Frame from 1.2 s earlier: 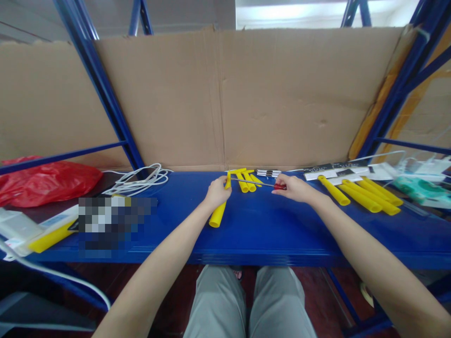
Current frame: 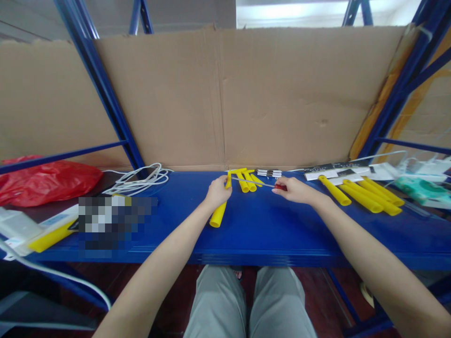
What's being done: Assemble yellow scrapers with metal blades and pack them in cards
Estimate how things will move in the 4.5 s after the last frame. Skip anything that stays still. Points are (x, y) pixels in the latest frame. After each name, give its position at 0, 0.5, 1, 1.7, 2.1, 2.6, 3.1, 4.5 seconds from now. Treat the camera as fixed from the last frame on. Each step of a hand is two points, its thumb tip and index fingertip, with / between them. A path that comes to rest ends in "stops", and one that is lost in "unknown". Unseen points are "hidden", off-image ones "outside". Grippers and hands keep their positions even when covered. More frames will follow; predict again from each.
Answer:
red-handled screwdriver: (271, 186) (271, 186) (271, 186) (270, 190) (271, 190) (278, 194) stops
right hand: (273, 190)/(277, 191) (274, 191)/(278, 189) (274, 191)/(277, 189) (275, 193)/(278, 193) (276, 194)/(279, 194) (287, 196)/(287, 197) (285, 196)/(284, 194) (272, 168)/(280, 168)

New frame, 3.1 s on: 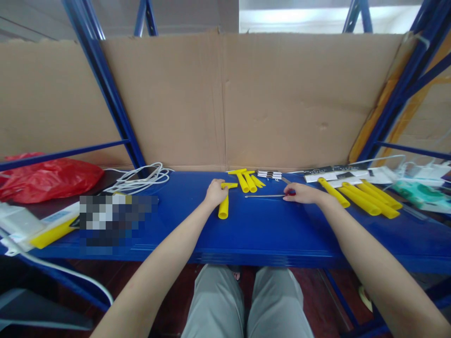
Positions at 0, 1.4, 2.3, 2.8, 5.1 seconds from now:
yellow scraper: (225, 201) (226, 202) (225, 200) (221, 191) hidden
black and white packaging card: (269, 174) (270, 172) (275, 162) (264, 161) (230, 186)
left hand: (225, 186)/(225, 182) (232, 186)/(234, 179) (231, 188)/(222, 190) (228, 186)/(226, 187) unknown
right hand: (284, 197)/(283, 196) (272, 170)/(280, 170) (276, 165)/(284, 162) (270, 169)/(271, 163) (242, 187)/(247, 185)

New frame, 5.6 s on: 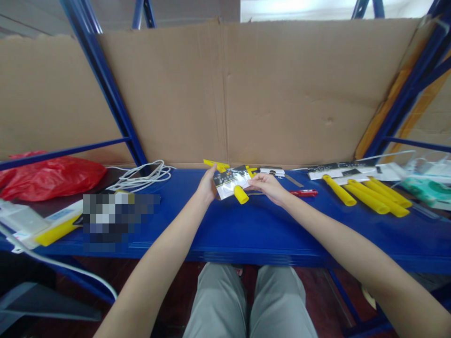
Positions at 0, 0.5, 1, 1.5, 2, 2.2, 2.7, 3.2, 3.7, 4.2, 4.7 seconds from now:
yellow scraper: (230, 182) (239, 191) (246, 200) (258, 199) (268, 200) (271, 201) (266, 202) (262, 199) (261, 201) (262, 198) (264, 195)
black and white packaging card: (233, 181) (234, 179) (237, 175) (241, 174) (245, 176) (245, 177) (242, 183) (239, 182) (237, 181) (237, 180) (241, 175)
left hand: (218, 161)/(223, 164) (216, 164)/(225, 168) (222, 170)/(225, 170) (225, 175)/(228, 173) (234, 177)/(238, 173) (233, 175)/(240, 173) (234, 183)/(236, 175) (230, 182)/(232, 175) (228, 181)/(229, 172) (227, 179)/(230, 172) (232, 173)/(233, 174)
right hand: (245, 182)/(251, 181) (246, 180)/(252, 180) (248, 177)/(254, 178) (253, 173)/(259, 176) (256, 172)/(261, 174) (256, 172)/(262, 174) (255, 177)/(257, 177) (245, 192)/(242, 182) (246, 193)/(237, 186) (246, 192)/(237, 190) (251, 189)/(241, 187)

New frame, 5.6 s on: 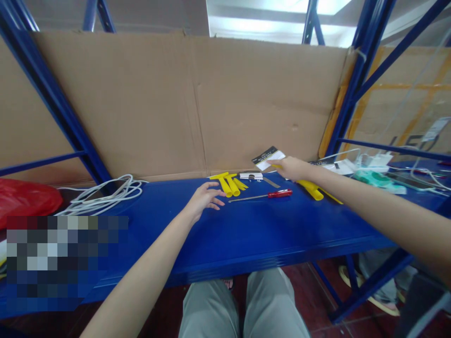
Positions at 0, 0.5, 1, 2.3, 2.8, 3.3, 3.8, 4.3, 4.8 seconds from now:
yellow scraper: (296, 178) (327, 187) hidden (316, 187) stops
black and white packaging card: (268, 158) (306, 168) hidden (298, 170) stops
yellow scraper: (225, 185) (225, 185) (225, 185) (225, 185) (223, 185) (210, 192) (208, 197) (205, 201) (208, 206)
left hand: (224, 191)/(220, 183) (219, 192)/(218, 184) (221, 194)/(218, 185) (228, 202)/(228, 191) (229, 200)/(232, 192) (211, 194)/(212, 190) (207, 198)/(204, 197) (204, 205)/(208, 192) (214, 204)/(216, 195)
right hand: (277, 171)/(266, 165) (319, 177)/(310, 173) unknown

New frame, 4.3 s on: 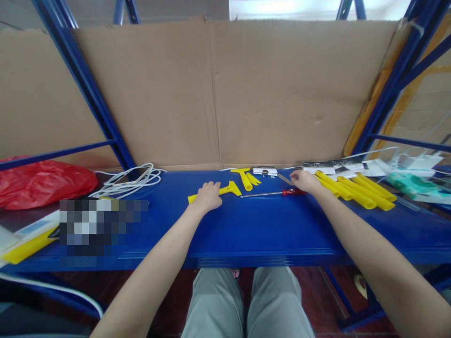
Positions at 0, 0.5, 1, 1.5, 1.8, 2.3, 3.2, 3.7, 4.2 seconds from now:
metal blade: (285, 179) (286, 179) (286, 179) (286, 180) (286, 179) (288, 179) (288, 177) (288, 172) (293, 174)
left hand: (216, 196)/(221, 184) (226, 196)/(228, 188) (218, 194)/(218, 189) (223, 193)/(224, 188) stops
right hand: (292, 178)/(288, 178) (289, 184)/(290, 186) (291, 185)/(292, 186) (289, 184)/(291, 187) (291, 185)/(293, 187) (292, 184)/(295, 186) (294, 181)/(292, 183) (293, 175)/(288, 177) (297, 177)/(290, 176)

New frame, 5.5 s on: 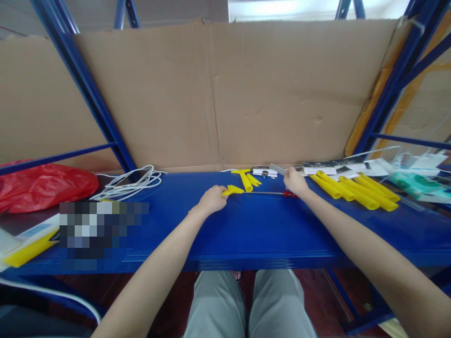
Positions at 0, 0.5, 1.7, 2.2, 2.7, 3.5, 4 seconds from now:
metal blade: (279, 170) (284, 174) (260, 173) (244, 185) (244, 188) (243, 188) (247, 191)
left hand: (225, 195)/(227, 191) (228, 195)/(227, 190) (231, 200)/(230, 197) (231, 197)/(231, 194) (232, 196)/(232, 191) (233, 196)/(238, 182) (236, 198)/(246, 190)
right hand: (285, 172)/(284, 174) (291, 174)/(290, 176) (263, 180)/(266, 180) (246, 192)/(252, 195) (245, 195)/(252, 198) (247, 195)/(252, 199) (248, 188)/(252, 192)

